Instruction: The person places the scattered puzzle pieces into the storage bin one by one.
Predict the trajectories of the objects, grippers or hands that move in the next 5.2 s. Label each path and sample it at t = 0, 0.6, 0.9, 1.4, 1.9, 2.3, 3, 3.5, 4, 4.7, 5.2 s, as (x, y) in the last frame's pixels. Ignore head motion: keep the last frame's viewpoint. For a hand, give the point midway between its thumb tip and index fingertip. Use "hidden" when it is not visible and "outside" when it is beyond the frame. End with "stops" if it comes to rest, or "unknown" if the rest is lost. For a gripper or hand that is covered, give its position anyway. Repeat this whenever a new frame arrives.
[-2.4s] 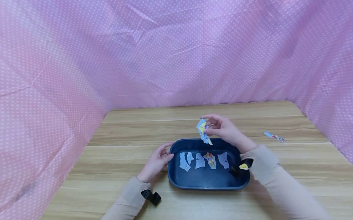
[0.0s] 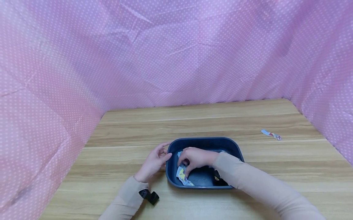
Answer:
right hand: (179, 174) (180, 175) (179, 176) (177, 169) (181, 153) (192, 136) (237, 129) (259, 130) (267, 132) (267, 135) (267, 137)

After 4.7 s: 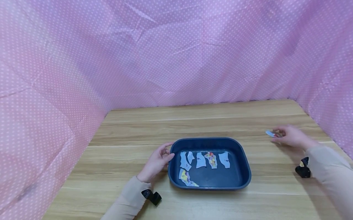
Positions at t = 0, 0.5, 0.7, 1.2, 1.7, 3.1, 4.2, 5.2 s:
narrow torn paper puzzle piece with red print: (275, 134) (275, 135) (274, 136) (273, 139) (277, 142) (248, 136) (201, 143) (196, 167)
right hand: (272, 136) (273, 138) (273, 139) (274, 140) (276, 143) (243, 131) (196, 138) (188, 165)

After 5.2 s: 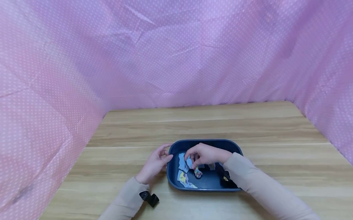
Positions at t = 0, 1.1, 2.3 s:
narrow torn paper puzzle piece with red print: (194, 168) (200, 179) (199, 179)
right hand: (186, 166) (191, 178) (187, 164)

